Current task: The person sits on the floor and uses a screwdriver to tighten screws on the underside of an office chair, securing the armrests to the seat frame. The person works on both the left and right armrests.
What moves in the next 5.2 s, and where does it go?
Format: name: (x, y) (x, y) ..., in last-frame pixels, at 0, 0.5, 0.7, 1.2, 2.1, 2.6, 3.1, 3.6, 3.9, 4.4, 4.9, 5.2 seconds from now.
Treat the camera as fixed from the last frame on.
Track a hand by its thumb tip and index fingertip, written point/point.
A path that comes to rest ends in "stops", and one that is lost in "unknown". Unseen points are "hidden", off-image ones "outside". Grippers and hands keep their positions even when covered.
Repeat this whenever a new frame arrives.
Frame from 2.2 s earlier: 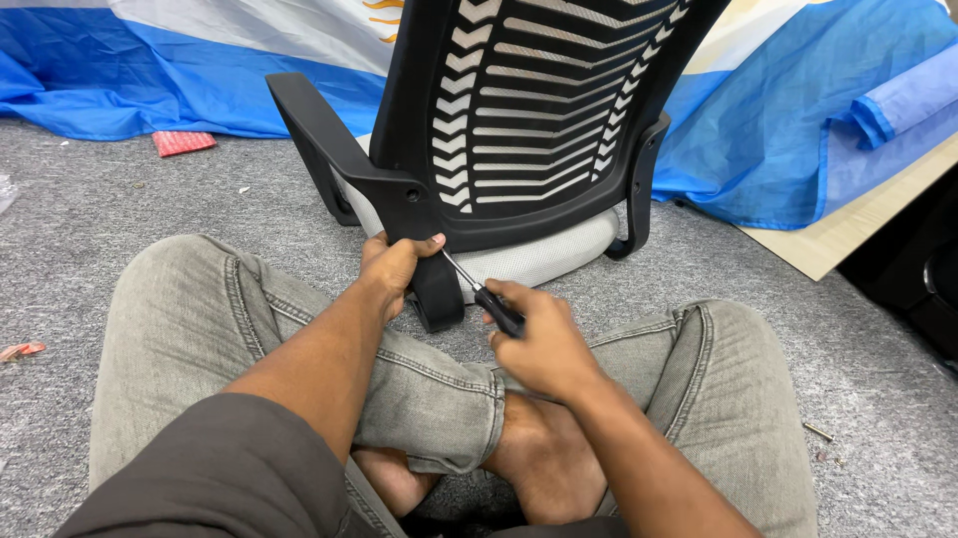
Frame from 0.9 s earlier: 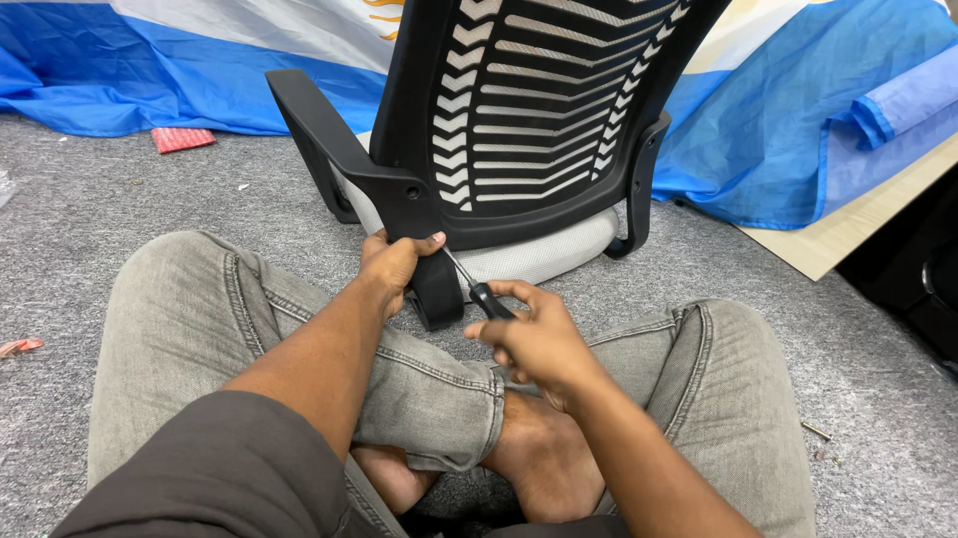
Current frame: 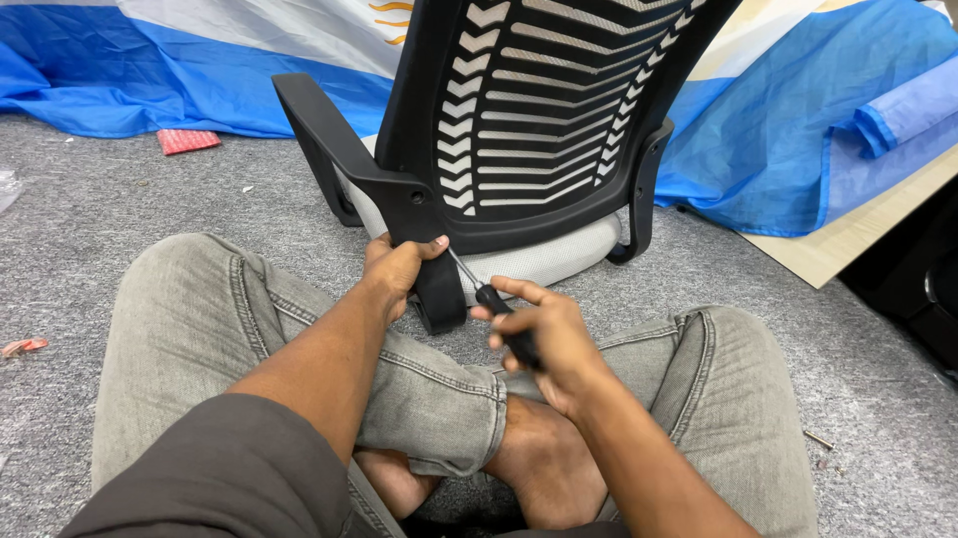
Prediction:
black-handled screwdriver: (494, 303) (491, 300) (503, 294) (488, 298) (503, 295) (500, 296) (495, 296) (490, 298) (498, 300) (496, 290) (488, 296) (505, 288)
right hand: (502, 324)/(493, 281) (512, 341)/(485, 282) (524, 303)/(504, 278) (502, 333)/(489, 283) (520, 293)/(495, 285) (507, 304)/(492, 281) (509, 311)/(499, 275) (505, 337)/(498, 285) (509, 301)/(490, 283) (512, 298)/(481, 276) (508, 340)/(488, 269) (522, 299)/(501, 273)

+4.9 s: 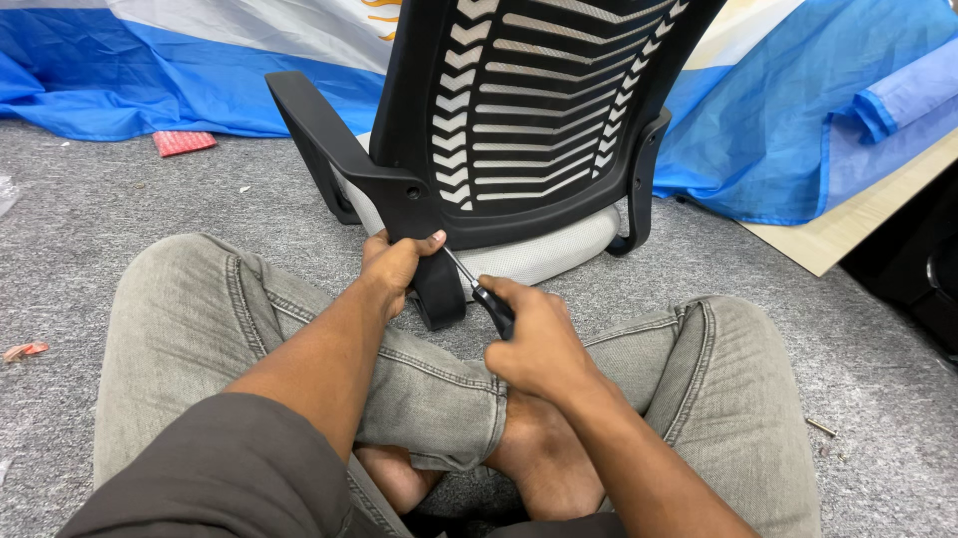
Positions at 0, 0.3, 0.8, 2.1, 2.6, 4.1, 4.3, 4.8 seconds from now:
right hand: (504, 339)/(483, 269) (517, 299)/(496, 273) (513, 339)/(496, 278) (520, 305)/(491, 283) (505, 333)/(492, 280) (499, 331)/(498, 287) (500, 328)/(498, 281) (494, 327)/(488, 275)

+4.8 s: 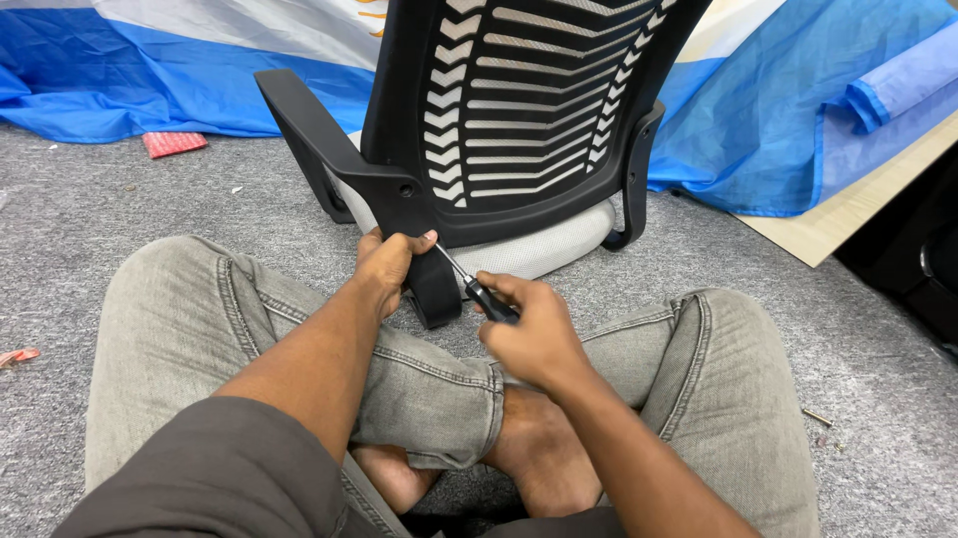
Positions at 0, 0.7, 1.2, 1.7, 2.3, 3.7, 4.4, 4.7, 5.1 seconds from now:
right hand: (487, 326)/(481, 273) (516, 294)/(483, 278) (486, 326)/(490, 284) (494, 336)/(482, 282) (481, 336)/(483, 277) (496, 294)/(468, 282) (496, 336)/(488, 289) (511, 306)/(501, 285) (487, 310)/(478, 286)

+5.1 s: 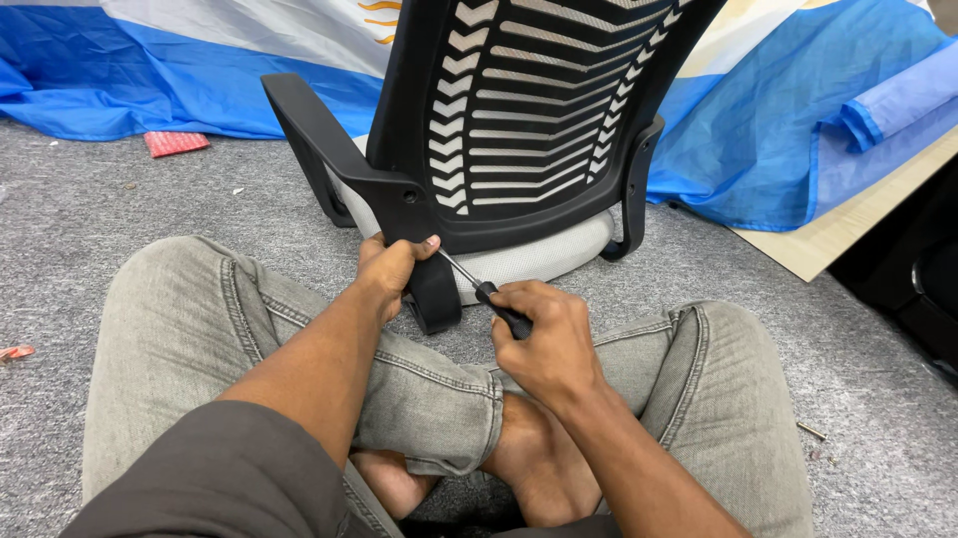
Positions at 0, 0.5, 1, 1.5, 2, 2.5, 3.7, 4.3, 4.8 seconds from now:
right hand: (497, 313)/(488, 289) (498, 336)/(501, 310) (514, 332)/(504, 296) (499, 321)/(488, 302) (506, 313)/(484, 291) (523, 309)/(508, 293) (510, 319)/(502, 282) (520, 333)/(500, 284) (516, 329)/(504, 287)

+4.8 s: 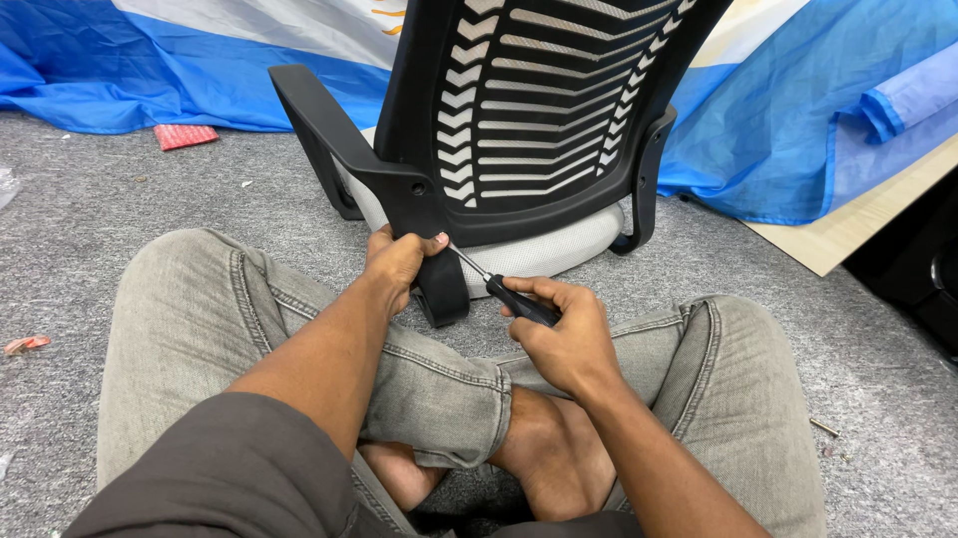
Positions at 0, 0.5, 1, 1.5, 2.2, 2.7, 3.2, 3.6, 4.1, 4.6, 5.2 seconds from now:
right hand: (517, 328)/(505, 285) (522, 323)/(506, 286) (519, 299)/(509, 275) (515, 303)/(501, 284) (510, 327)/(490, 270) (516, 328)/(492, 276) (499, 312)/(494, 297) (531, 288)/(507, 286) (521, 316)/(503, 276) (511, 323)/(505, 284) (527, 303)/(508, 286)

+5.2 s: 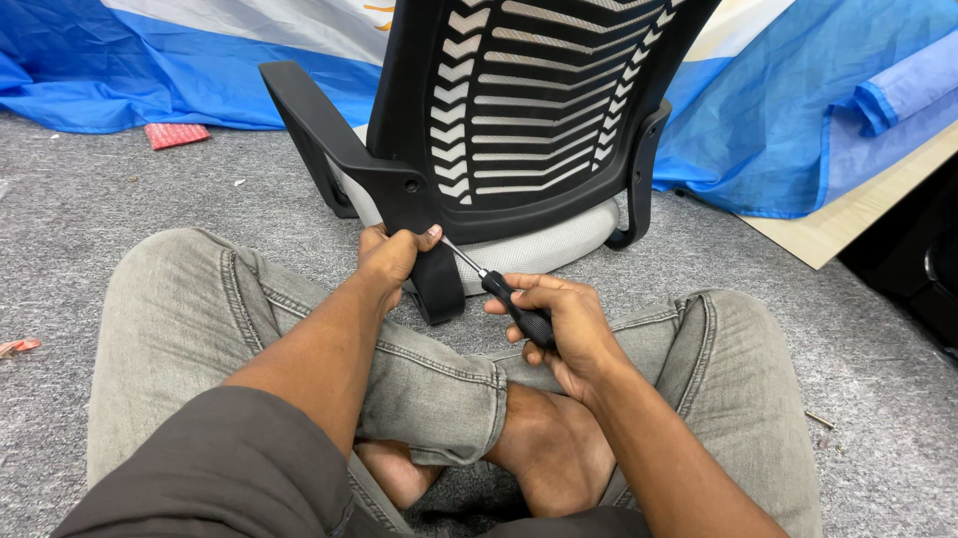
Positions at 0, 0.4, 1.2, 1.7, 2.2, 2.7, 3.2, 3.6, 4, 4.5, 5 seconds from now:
black-handled screwdriver: (498, 288) (500, 290) (503, 276) (504, 265) (489, 273) (492, 270) (495, 263) (493, 268) (493, 272) (492, 272) (497, 265)
right hand: (520, 299)/(501, 282) (516, 301)/(500, 280) (517, 297)/(519, 281) (512, 273)/(537, 246) (491, 294)/(507, 270) (500, 297)/(512, 262) (505, 290)/(511, 266) (511, 298)/(508, 261) (520, 299)/(505, 268) (502, 302)/(507, 267) (507, 297)/(518, 262)

